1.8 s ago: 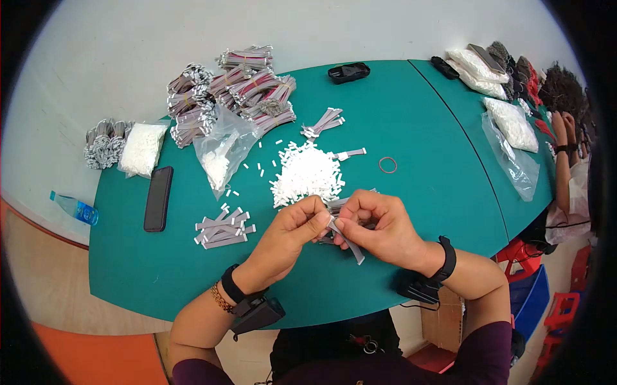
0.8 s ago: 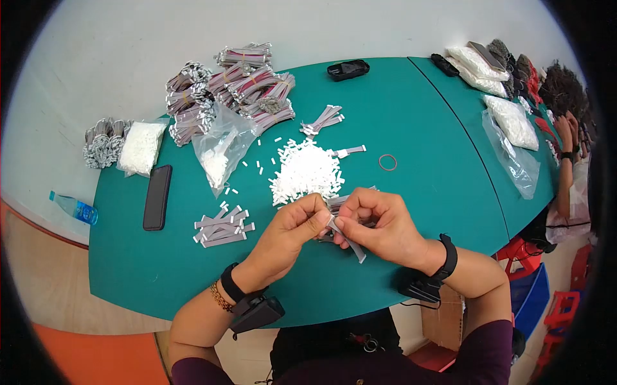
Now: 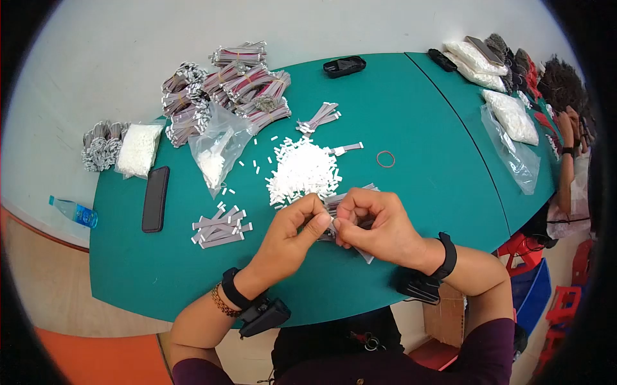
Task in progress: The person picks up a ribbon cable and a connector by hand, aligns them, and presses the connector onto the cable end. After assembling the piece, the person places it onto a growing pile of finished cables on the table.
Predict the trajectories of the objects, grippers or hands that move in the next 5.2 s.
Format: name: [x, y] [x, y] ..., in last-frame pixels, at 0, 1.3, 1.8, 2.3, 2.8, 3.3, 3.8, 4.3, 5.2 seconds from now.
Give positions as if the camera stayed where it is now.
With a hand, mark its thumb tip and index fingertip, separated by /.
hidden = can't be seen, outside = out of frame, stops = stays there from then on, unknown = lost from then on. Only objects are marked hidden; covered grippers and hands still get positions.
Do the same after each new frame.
grey ribbon cable with white ends: [353, 244] [351, 245] [354, 248] [350, 243] [352, 243] [349, 239] [349, 242] [339, 233] [324, 222]
left hand: [331, 217]/[322, 229] [331, 216]/[323, 229] [328, 217]/[318, 224] [328, 213]/[318, 225] [330, 215]/[322, 225] [322, 210]/[313, 224] [325, 214]/[315, 225] [329, 215]/[319, 226] [317, 202]/[310, 213]
right hand: [338, 226]/[344, 227] [335, 224]/[339, 227] [336, 222]/[339, 228] [336, 222]/[336, 227] [336, 221]/[339, 228] [335, 219]/[333, 226] [335, 224]/[336, 235] [336, 221]/[336, 233] [330, 230]/[337, 243]

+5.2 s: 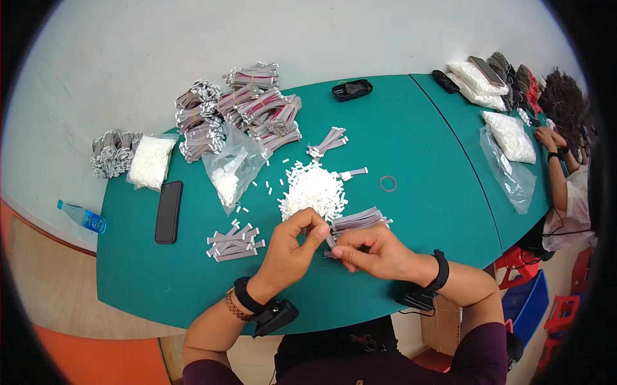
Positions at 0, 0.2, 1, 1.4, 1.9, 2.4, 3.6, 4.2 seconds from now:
grey ribbon cable with white ends: [332, 243] [331, 225] [316, 226] [233, 246] stops
grey ribbon cable with white ends: hidden hidden hidden hidden [349, 226] [344, 209] [329, 203] [329, 207]
left hand: [328, 227]/[321, 236] [312, 212]/[311, 223] [279, 216]/[275, 229] [207, 248]/[202, 258] [261, 233]/[253, 234] [333, 217]/[331, 207] [322, 203]/[322, 203] [322, 207]/[325, 205]
right hand: [338, 252]/[343, 262] [346, 230]/[348, 247] [352, 222]/[363, 236] [364, 225]/[365, 219] [364, 226]/[361, 221] [361, 206]/[360, 207] [332, 203]/[327, 210] [331, 209]/[325, 215]

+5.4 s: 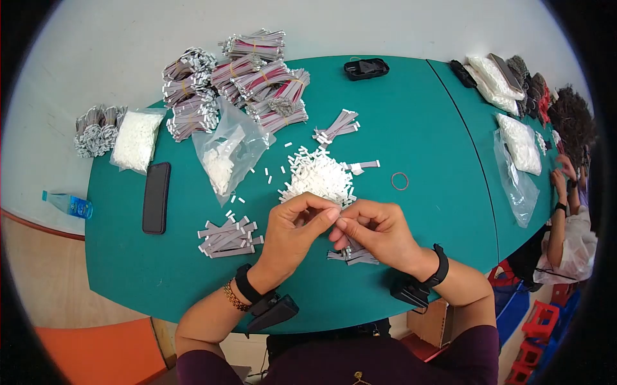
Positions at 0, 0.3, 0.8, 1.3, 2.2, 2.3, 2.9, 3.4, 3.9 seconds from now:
grey ribbon cable with white ends: [342, 218] [343, 220] [343, 220] [345, 234] [349, 228] [349, 228] [343, 227] stops
small white plastic connector: hidden hidden hidden hidden [318, 216] [322, 216] [329, 219] [333, 222] [334, 224]
left hand: [334, 216]/[335, 211] [335, 216]/[337, 215] [335, 215]/[338, 215] [322, 207]/[321, 203] [315, 221]/[309, 219] [318, 221]/[312, 219] [324, 219]/[330, 211] [328, 220]/[332, 215] [330, 221]/[334, 217]
right hand: [343, 222]/[337, 227] [341, 222]/[339, 231] [341, 221]/[338, 232] [348, 215]/[344, 225] [352, 216]/[349, 227] [352, 217]/[349, 228] [346, 230]/[343, 239] stops

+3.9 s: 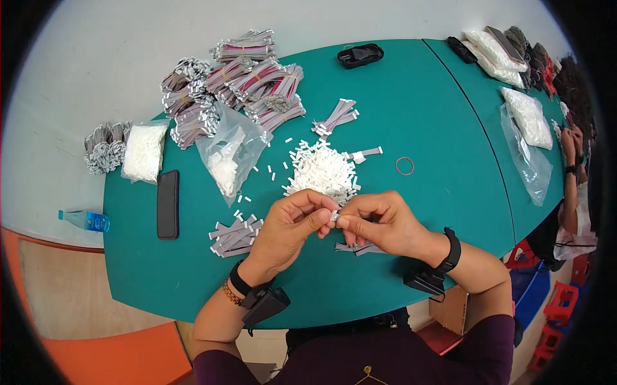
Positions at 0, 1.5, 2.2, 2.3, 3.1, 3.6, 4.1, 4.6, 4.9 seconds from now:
left hand: [329, 213]/[333, 208] [331, 214]/[334, 210] [332, 218]/[334, 212] [332, 218]/[334, 212] [332, 223]/[338, 210] [332, 225]/[337, 213] [332, 229]/[337, 216] [329, 217]/[332, 205] [324, 214]/[326, 204]

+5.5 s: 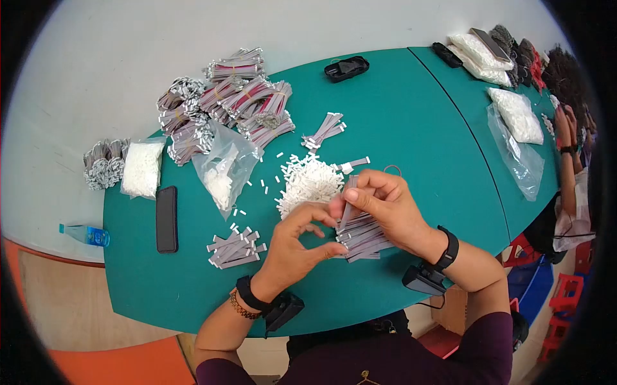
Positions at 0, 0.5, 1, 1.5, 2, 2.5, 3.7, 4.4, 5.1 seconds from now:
grey ribbon cable with white ends: [347, 208] [337, 233] [338, 235] [339, 235] [339, 234] [340, 239] [332, 223] [332, 226] [334, 227]
small white plastic connector: hidden hidden hidden hidden hidden hidden hidden [296, 227] [308, 213]
left hand: [340, 239]/[333, 223] [321, 223]/[322, 218] [321, 222]/[324, 215] [321, 221]/[324, 213] [320, 218]/[325, 213] [324, 223]/[328, 214] [323, 220]/[325, 217] [294, 232]/[292, 224] [304, 215]/[305, 212]
right hand: [349, 193]/[343, 200] [332, 225]/[330, 234] [332, 224]/[327, 233] [334, 221]/[329, 229] [334, 220]/[330, 230] [330, 229]/[328, 236] [332, 227]/[330, 239] [335, 222]/[334, 233] [336, 221]/[333, 231]

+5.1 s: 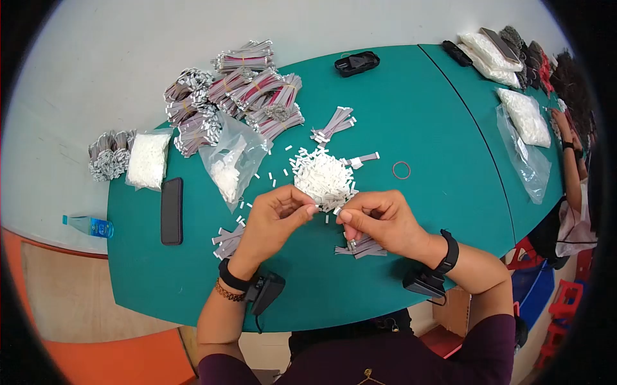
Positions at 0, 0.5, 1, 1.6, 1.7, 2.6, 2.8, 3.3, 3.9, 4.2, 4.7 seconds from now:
small white plastic connector: [317, 207] [327, 213] [330, 217] stops
left hand: [313, 209]/[313, 206] [320, 215]/[328, 204] [323, 219]/[332, 208] [325, 221]/[332, 210] stops
right hand: [346, 216]/[342, 226] [343, 222]/[340, 231] [343, 224]/[340, 232] [343, 225]/[341, 234] [343, 224]/[341, 233] [344, 223]/[341, 233] [343, 224]/[343, 234] [343, 222]/[349, 236] [342, 223]/[345, 237] [343, 223]/[346, 237] [340, 224]/[340, 237]

